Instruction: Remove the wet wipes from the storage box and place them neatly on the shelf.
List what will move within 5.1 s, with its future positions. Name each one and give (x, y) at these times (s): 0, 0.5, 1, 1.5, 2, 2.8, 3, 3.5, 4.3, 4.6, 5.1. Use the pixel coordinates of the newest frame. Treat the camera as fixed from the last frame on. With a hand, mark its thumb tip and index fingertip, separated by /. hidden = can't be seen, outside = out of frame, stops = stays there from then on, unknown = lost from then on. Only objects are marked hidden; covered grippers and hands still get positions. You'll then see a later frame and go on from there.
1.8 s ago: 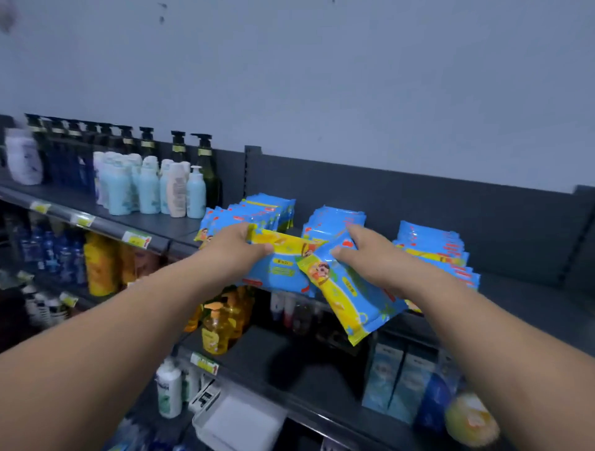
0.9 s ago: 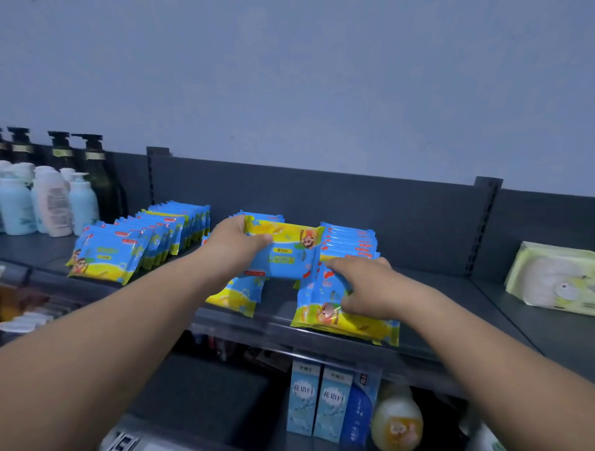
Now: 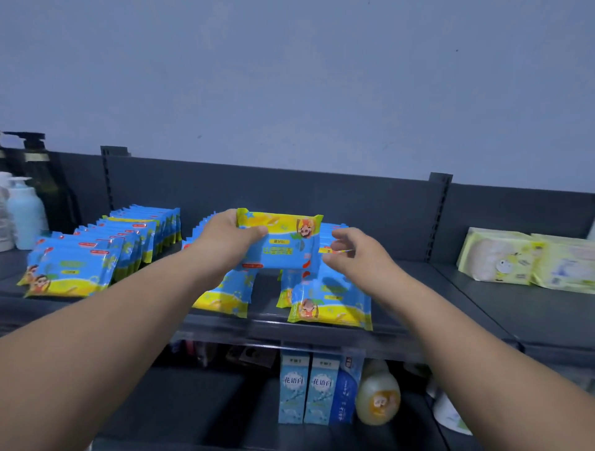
blue and yellow wet wipes pack: (279, 242) (364, 215) (413, 232) (403, 239) (406, 238) (408, 240) (411, 240) (424, 236) hidden hidden hidden
left hand: (266, 226)/(261, 226) (343, 214)/(339, 216) (383, 226)/(381, 220) (383, 248)/(387, 242) (378, 237)/(377, 235) (385, 245)/(377, 236) (388, 240)/(376, 223) (352, 231)/(344, 200) outside outside outside
right hand: (323, 252)/(331, 230) (354, 231)/(346, 233) (413, 231)/(409, 230) (398, 237)/(398, 225) (410, 224)/(421, 228) (414, 236)/(427, 225) (412, 228)/(422, 219) (364, 226)/(364, 205) (22, 356)/(41, 293) outside outside

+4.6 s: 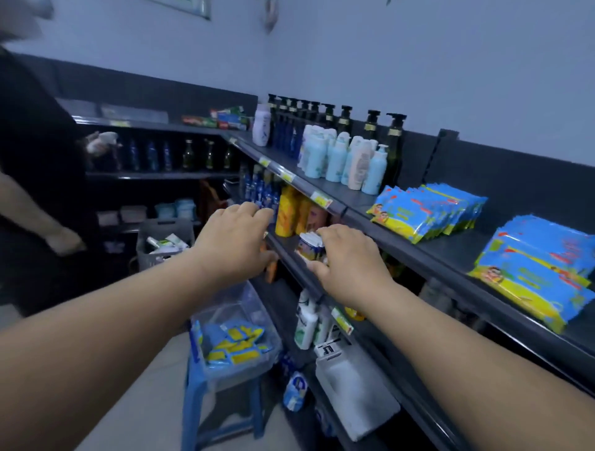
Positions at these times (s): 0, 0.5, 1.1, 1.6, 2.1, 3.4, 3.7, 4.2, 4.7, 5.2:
blue and yellow wet wipes pack: hidden hidden hidden (246, 323) (245, 332) (244, 245) (247, 222) (267, 220) (421, 200) outside
blue and yellow wet wipes pack: hidden hidden hidden hidden (231, 332) (221, 235) (222, 211) (236, 199) (372, 184) outside
left hand: (282, 252)/(272, 208) (228, 257)/(217, 230) (236, 284)/(229, 267) (240, 328)/(234, 313) (244, 341)/(238, 327) (219, 237)/(223, 236) (222, 213)/(226, 213) (235, 200)/(244, 203) (365, 184)/(365, 191) outside
right hand: (304, 258)/(316, 231) (248, 263)/(255, 247) (252, 288)/(258, 279) (248, 327)/(256, 324) (244, 335)/(249, 331) (246, 240)/(248, 229) (251, 215)/(254, 206) (235, 251)/(273, 204) (426, 223)/(423, 205) outside

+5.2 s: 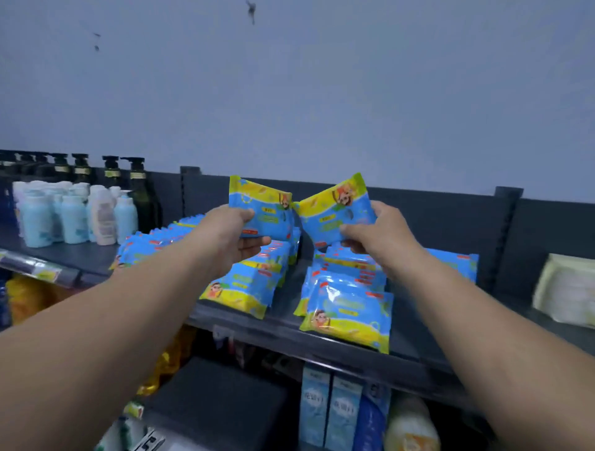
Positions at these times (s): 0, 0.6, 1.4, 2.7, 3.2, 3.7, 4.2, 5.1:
blue and yellow wet wipes pack: (337, 212) (466, 249) (450, 274) (457, 264) (453, 257) (450, 258) (451, 251) (447, 252)
blue and yellow wet wipes pack: (261, 210) (384, 217) (391, 236) (443, 307) (439, 288) (433, 289) (437, 282) (434, 280)
left hand: (252, 213)/(250, 212) (389, 216)/(391, 215) (401, 227)/(398, 229) (447, 299)/(426, 276) (436, 286)/(417, 258) (438, 288)/(414, 263) (440, 281)/(415, 242) (431, 268)/(414, 261)
right hand: (342, 232)/(346, 221) (466, 228)/(467, 227) (448, 257)/(455, 230) (465, 307)/(473, 290) (460, 287)/(475, 263) (456, 281)/(468, 271) (465, 281)/(483, 241) (467, 279)/(476, 269)

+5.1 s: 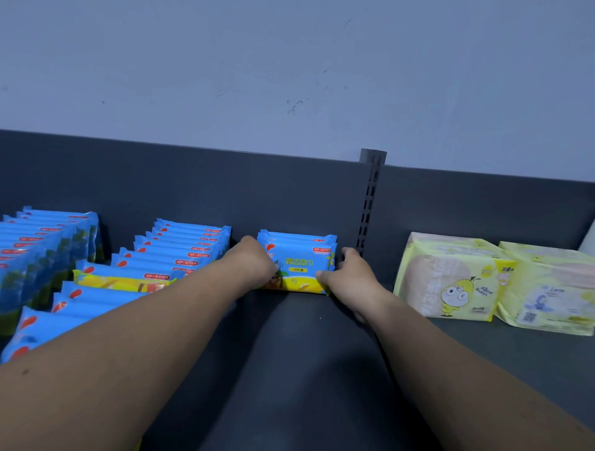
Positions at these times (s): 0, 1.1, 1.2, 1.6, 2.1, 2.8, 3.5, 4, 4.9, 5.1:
left hand: (275, 265)/(257, 256) (71, 243)/(43, 158) outside outside unknown
right hand: (318, 275)/(332, 258) (117, 234)/(142, 184) (41, 241)/(74, 187) outside unknown

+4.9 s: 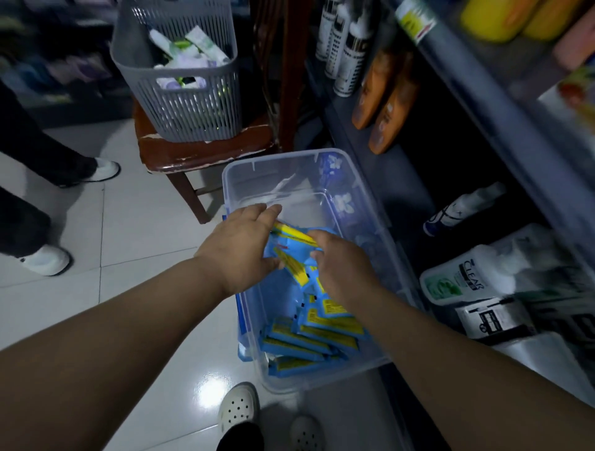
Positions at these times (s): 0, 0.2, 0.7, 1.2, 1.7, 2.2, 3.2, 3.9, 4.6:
blue and yellow wet wipes pack: (296, 238) (307, 236) (482, 157) hidden hidden hidden hidden hidden hidden
left hand: (285, 259)/(281, 198) (294, 250)/(298, 205) (456, 198)/(416, 148) unknown
right hand: (318, 251)/(307, 233) (330, 248)/(313, 227) (505, 203)/(567, 137) unknown

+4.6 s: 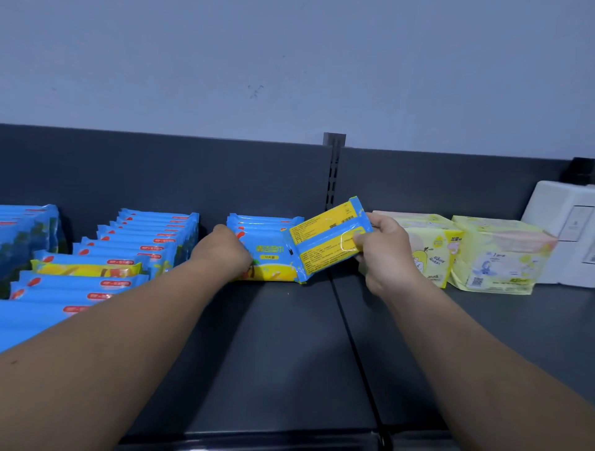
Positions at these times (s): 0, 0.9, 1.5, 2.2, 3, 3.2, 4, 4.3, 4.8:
blue and yellow wet wipes pack: (268, 256) (256, 297) (256, 297) (256, 297) (256, 297) (256, 297) hidden hidden hidden
blue and yellow wet wipes pack: (329, 239) (254, 244) (261, 270) (271, 239) (262, 265) (260, 263) (256, 269) stops
left hand: (245, 253)/(228, 246) (284, 207)/(288, 226) (244, 263)/(246, 251) (256, 246)/(248, 237) (247, 265)/(224, 240) (241, 273)/(216, 235) (253, 275)/(220, 202) (208, 260)/(189, 201) outside
right hand: (358, 241)/(353, 218) (260, 267)/(249, 230) (289, 265)/(292, 259) (295, 230)/(295, 232) (287, 269)/(299, 228) (286, 278)/(295, 238) (275, 258)/(307, 221) (237, 259)/(251, 214) outside

